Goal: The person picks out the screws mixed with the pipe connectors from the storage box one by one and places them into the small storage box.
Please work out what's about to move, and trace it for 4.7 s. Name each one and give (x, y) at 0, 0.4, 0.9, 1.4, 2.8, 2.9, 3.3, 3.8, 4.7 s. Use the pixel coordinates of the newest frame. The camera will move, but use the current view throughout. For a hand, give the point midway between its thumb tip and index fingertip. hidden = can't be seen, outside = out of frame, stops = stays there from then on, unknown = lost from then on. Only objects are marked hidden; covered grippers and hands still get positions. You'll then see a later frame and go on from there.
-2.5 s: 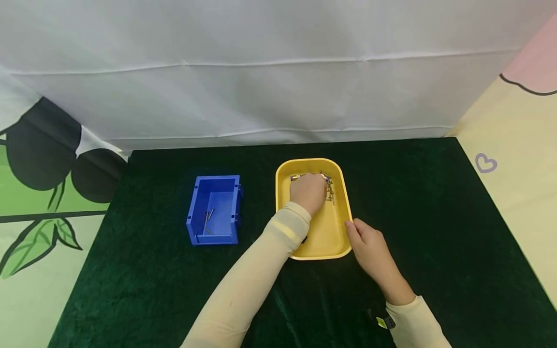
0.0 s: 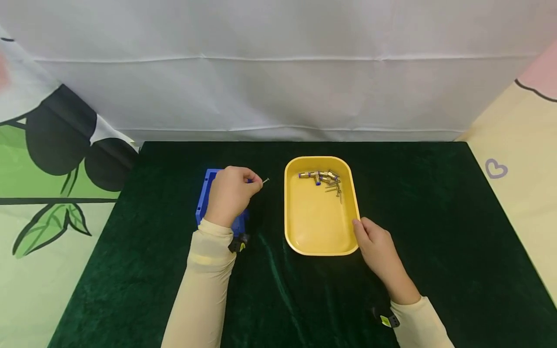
thin silver screw: (265, 181) (242, 185) (223, 190) (223, 220) stops
left hand: (253, 182) (232, 186) (215, 191) (212, 185) (319, 178) (320, 177) (324, 177) (317, 182) (315, 189)

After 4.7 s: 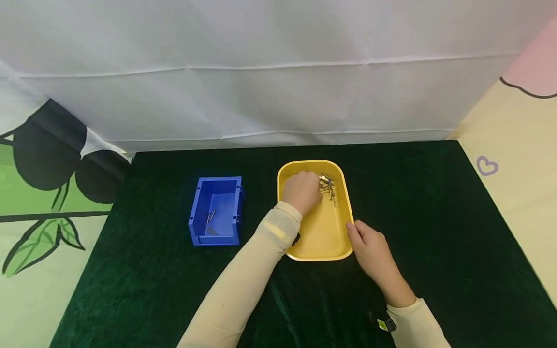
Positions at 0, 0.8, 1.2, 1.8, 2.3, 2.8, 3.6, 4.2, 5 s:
thin silver screw: hidden hidden (298, 187) (269, 190) (226, 192) (215, 198) hidden hidden (221, 227)
left hand: (308, 192) (300, 187) (284, 190) (257, 195) (214, 198) (202, 204) (221, 203) (260, 194) (297, 184)

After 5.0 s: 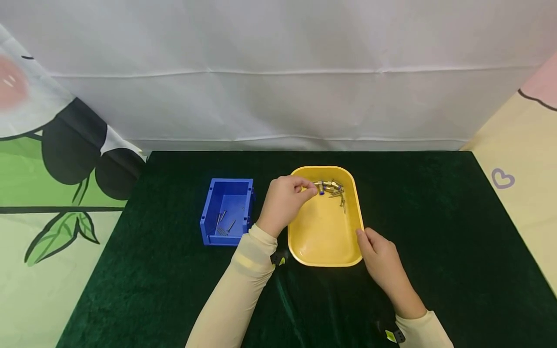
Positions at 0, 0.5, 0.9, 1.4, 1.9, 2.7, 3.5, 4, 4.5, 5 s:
thin silver screw: hidden hidden hidden hidden hidden hidden hidden (301, 195) (248, 203) (226, 209)
left hand: (308, 188) (321, 184) (326, 184) (326, 185) (323, 185) (317, 195) (315, 194) (288, 198) (237, 209) (215, 214)

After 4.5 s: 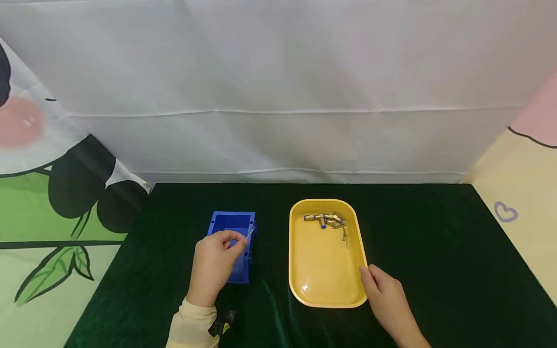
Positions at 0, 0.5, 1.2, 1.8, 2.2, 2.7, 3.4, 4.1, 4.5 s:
thin silver screw: (250, 233) (227, 240) (225, 243) stops
left hand: (238, 239) (216, 244) (222, 243) (296, 231) (321, 219) (331, 215) (336, 224) (331, 227) (332, 228)

